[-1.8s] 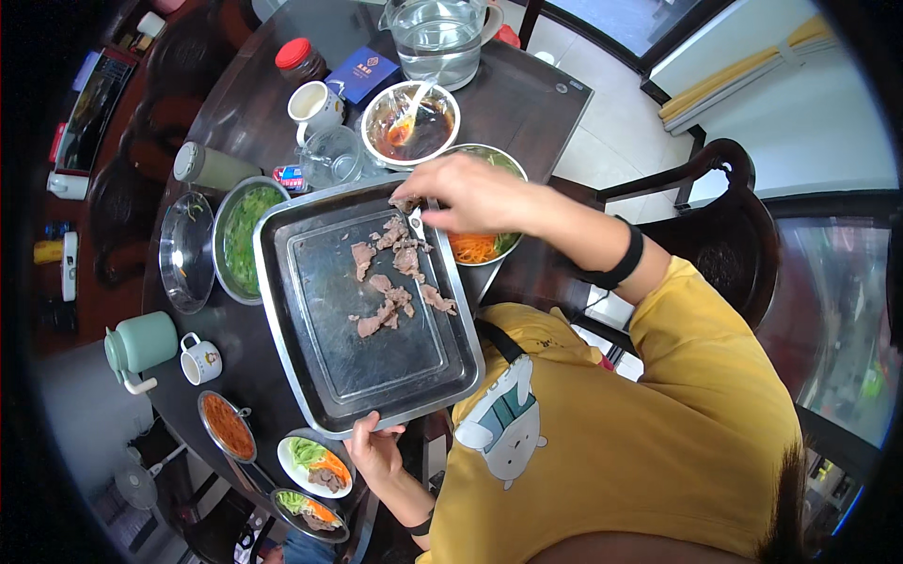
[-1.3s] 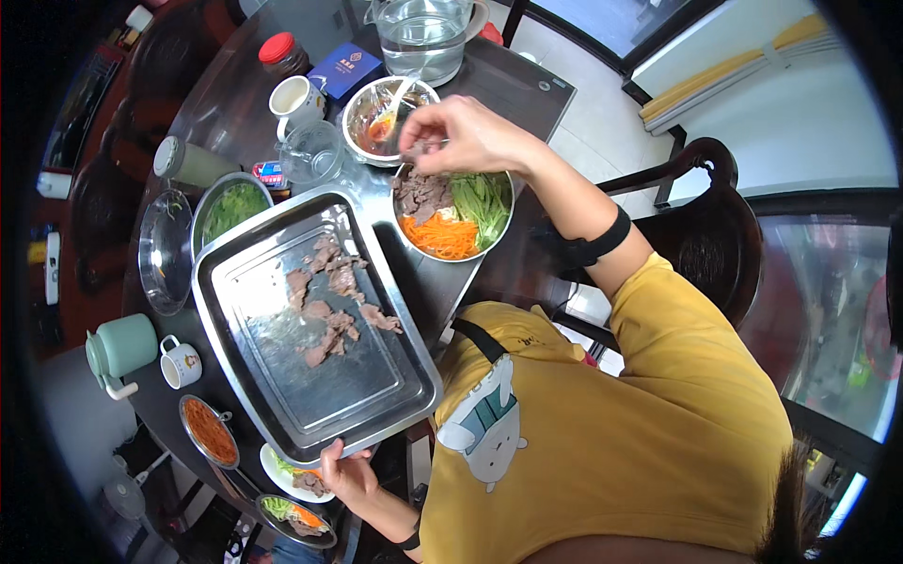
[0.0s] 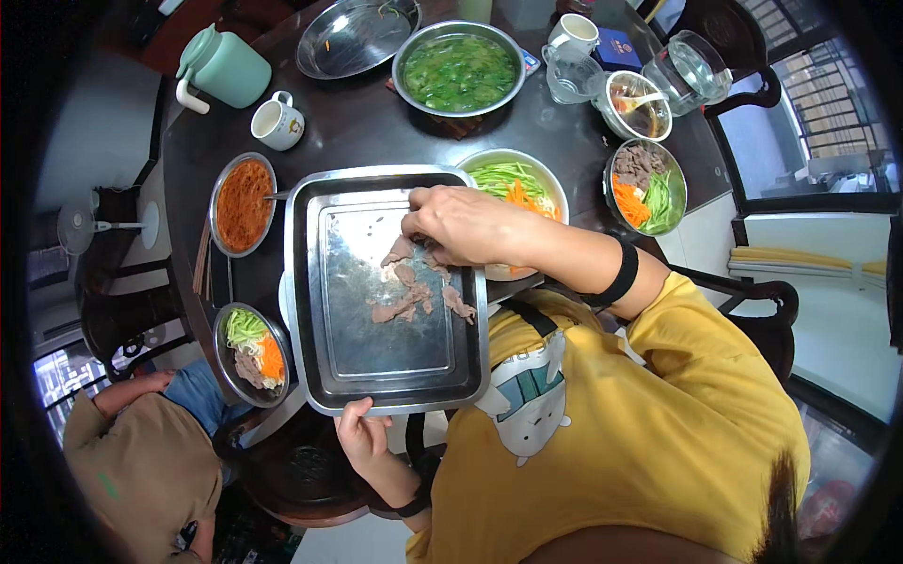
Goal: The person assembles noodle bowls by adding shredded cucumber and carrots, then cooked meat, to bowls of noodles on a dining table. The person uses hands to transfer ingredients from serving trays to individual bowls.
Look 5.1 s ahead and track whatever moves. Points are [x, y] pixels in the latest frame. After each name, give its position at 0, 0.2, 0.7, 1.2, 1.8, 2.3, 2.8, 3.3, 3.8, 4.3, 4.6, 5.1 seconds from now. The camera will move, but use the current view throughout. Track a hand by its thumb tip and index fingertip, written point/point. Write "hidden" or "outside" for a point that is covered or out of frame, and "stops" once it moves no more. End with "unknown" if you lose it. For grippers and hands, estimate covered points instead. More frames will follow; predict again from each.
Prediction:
rectangular metal tray: [387, 289] [377, 287] [341, 312] [328, 306] [240, 469] [259, 483] [251, 445] [229, 446] [225, 440] [221, 413] [230, 394] [247, 390]
handful of cooked meat slices: [409, 248] [412, 240] [484, 215] [471, 221] stops
handful of cooked meat slices: [404, 299] [404, 299] [404, 299] [404, 299] [404, 299] [404, 299] [240, 451] [221, 418] [249, 365] stops
cooked meat scraps: hidden hidden hidden hidden hidden hidden hidden hidden [233, 401] [215, 374] [223, 304] hidden
left hand: [360, 399]/[358, 379] [356, 399]/[353, 380] [333, 421]/[328, 397] [319, 416]/[315, 406] [309, 551]/[293, 535] [323, 548]/[309, 535] [302, 509]/[291, 498] [264, 497]/[261, 489] [260, 495]/[256, 487] [246, 489]/[242, 474] [250, 475]/[245, 460] [275, 470]/[272, 455]
right hand: [436, 252]/[416, 232] [427, 256]/[415, 242] [496, 228]/[480, 211] [524, 153]/[520, 145] [287, 252]/[288, 230] [220, 348]/[216, 336] [253, 454]/[223, 448] [213, 404]/[208, 402] [228, 358]/[220, 351] [217, 385]/[211, 379] [227, 333]/[220, 326] [249, 323]/[235, 307]

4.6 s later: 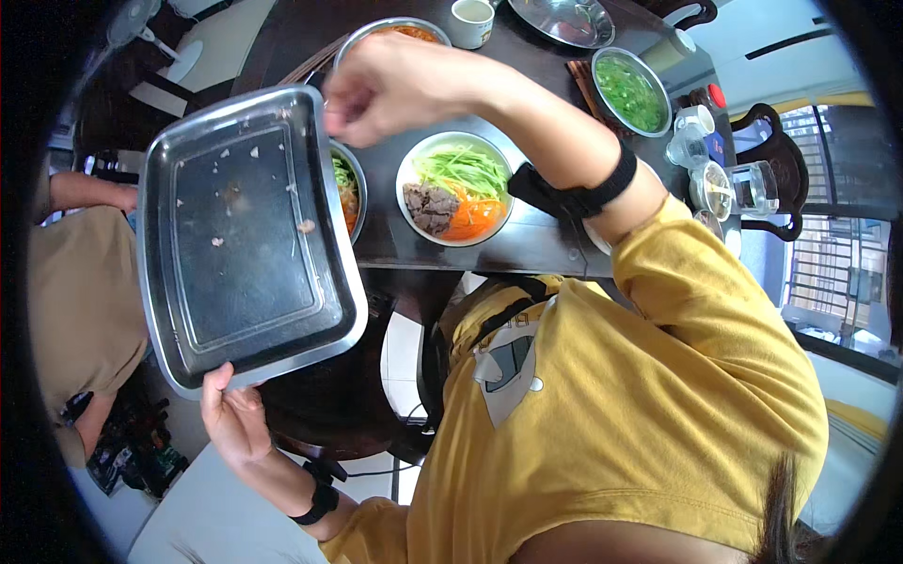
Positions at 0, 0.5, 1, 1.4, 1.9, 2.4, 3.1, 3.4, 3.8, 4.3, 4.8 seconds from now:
rectangular metal tray: [248, 240] [288, 242] [311, 270] [346, 282] [355, 288] [365, 288] [330, 294] [304, 280] [247, 264] [292, 415] [264, 542]
left hand: [219, 366]/[217, 341] [273, 372]/[270, 348] [312, 398]/[303, 378] [347, 399]/[336, 379] [348, 410]/[336, 398] [359, 410]/[326, 391] [319, 426]/[308, 402] [318, 434]/[312, 412] [322, 442]/[304, 410] [397, 532]/[371, 513] [328, 480]/[306, 455]
right hand: [356, 144]/[344, 133] [394, 153]/[384, 126] [402, 285]/[398, 269] [401, 225]/[406, 223] [459, 165]/[451, 154] [420, 192]/[419, 181] [486, 178]/[480, 154] [652, 203]/[624, 194] [668, 245]/[635, 285] [644, 207]/[607, 251] [605, 57]/[586, 72]

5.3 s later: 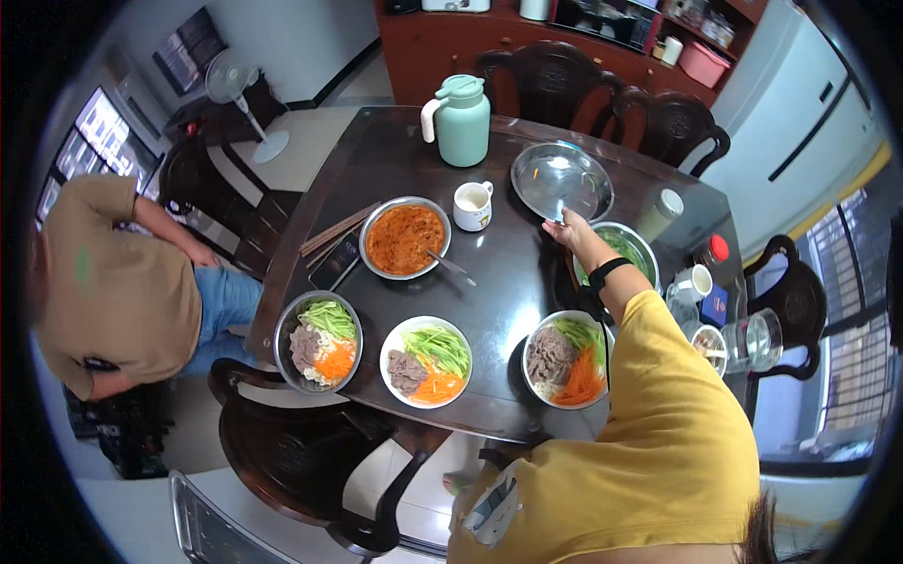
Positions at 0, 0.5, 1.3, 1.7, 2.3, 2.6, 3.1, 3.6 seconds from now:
rectangular metal tray: [219, 536] [262, 557] outside outside outside outside outside hidden
round steel plate: [562, 183] [569, 181] [306, 327] [224, 485] outside outside hidden hidden
left hand: [287, 520]/[279, 505] outside outside outside outside outside outside unknown
right hand: [561, 208]/[554, 210] [562, 209]/[557, 205] [429, 387]/[432, 395] [222, 432]/[234, 437] outside outside outside unknown

